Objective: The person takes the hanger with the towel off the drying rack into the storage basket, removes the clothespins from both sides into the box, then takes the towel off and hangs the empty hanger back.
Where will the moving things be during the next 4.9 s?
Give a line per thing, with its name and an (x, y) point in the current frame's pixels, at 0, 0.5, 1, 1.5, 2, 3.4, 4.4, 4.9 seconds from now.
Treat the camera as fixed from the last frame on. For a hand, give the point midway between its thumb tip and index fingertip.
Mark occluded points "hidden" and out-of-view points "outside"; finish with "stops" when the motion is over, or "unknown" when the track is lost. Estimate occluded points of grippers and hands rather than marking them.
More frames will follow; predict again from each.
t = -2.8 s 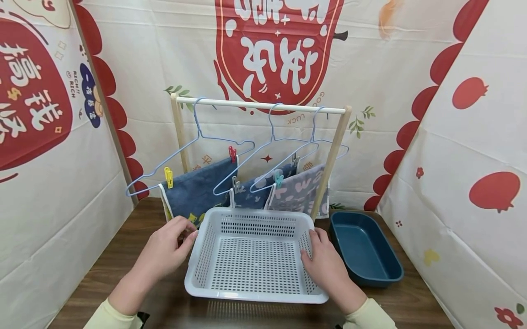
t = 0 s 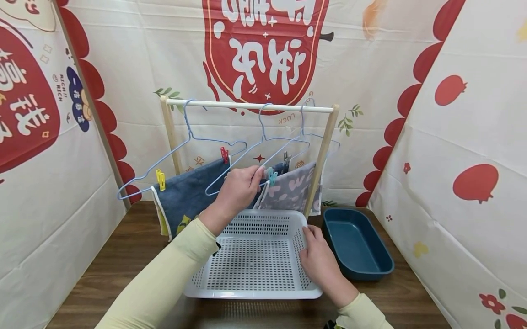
blue wire hanger: (301, 135) (292, 129) (277, 129) (263, 126) (253, 125) (252, 161) (256, 184) (256, 192)
gray towel with pink letters: (290, 190) (285, 186) (276, 186) (265, 187) (256, 192) (252, 223) (254, 241) (254, 249)
teal clothespin: hidden (317, 149) (306, 150) (302, 150) (298, 151) (291, 187) (294, 212) (293, 220)
teal clothespin: (272, 176) (262, 174) (246, 176) (229, 177) (216, 177) (212, 202) (217, 223) (217, 229)
left hand: (272, 176) (261, 174) (243, 175) (224, 174) (210, 174) (205, 200) (211, 217) (211, 223)

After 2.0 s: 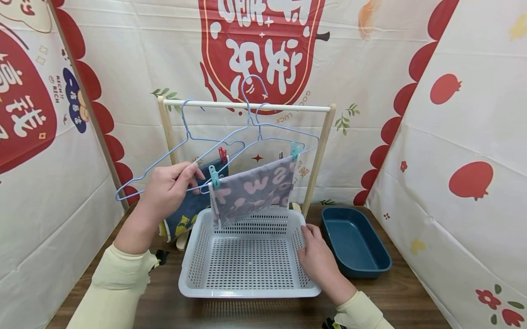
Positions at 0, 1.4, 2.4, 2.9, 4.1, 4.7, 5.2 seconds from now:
blue wire hanger: (250, 125) (249, 160) (254, 183) (254, 191) (255, 195) stops
gray towel with pink letters: (254, 192) (250, 222) (252, 240) (252, 248) stops
teal clothespin: (295, 151) (289, 186) (292, 211) (291, 219) (291, 224) stops
teal clothespin: (214, 177) (210, 202) (215, 223) (215, 229) stops
left hand: (207, 174) (203, 200) (209, 217) (210, 223) stops
right hand: (310, 236) (310, 235) (309, 235) (310, 235) (309, 225) (299, 220) (299, 220)

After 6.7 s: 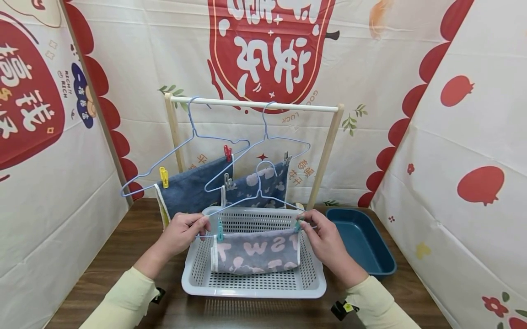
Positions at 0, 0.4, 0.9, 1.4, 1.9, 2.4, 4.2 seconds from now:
teal clothespin: (298, 226) (304, 224) (318, 217) (330, 213) (333, 214) (335, 217) hidden
right hand: (308, 221) (312, 218) (324, 216) (336, 212) (342, 216) (346, 222) unknown

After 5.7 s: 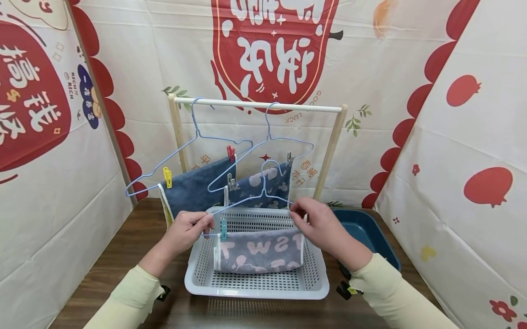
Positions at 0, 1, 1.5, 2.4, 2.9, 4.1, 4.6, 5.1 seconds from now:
teal clothespin: (223, 229) (225, 228) (226, 230) (227, 227) (230, 223) (275, 204) (305, 193) (326, 197)
right hand: (299, 214) (233, 228) (232, 230) (236, 224) (238, 222) (280, 205) (311, 190) (334, 194)

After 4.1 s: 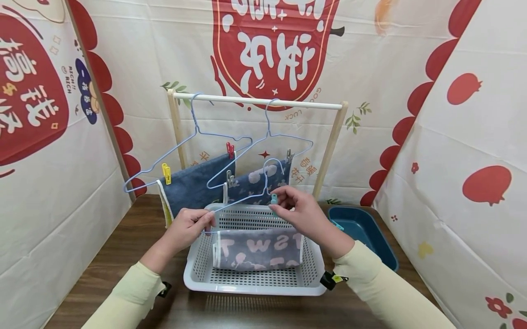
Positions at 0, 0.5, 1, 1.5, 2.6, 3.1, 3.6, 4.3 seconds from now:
teal clothespin: (274, 201) (304, 191) (327, 195) (339, 211) (341, 221) (343, 222) stops
right hand: (279, 202) (310, 188) (333, 192) (346, 211) (353, 223) unknown

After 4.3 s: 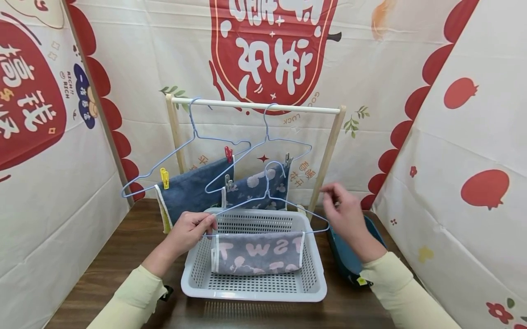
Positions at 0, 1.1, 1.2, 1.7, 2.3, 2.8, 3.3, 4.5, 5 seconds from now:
gray towel with pink letters: (257, 253) (256, 254) (256, 254) (256, 253) (257, 250) (257, 245) (257, 238) (259, 230) (259, 224)
right hand: (330, 193) (267, 237) (266, 238) (266, 239) (266, 235) (267, 229) (270, 221) (274, 205) (276, 199)

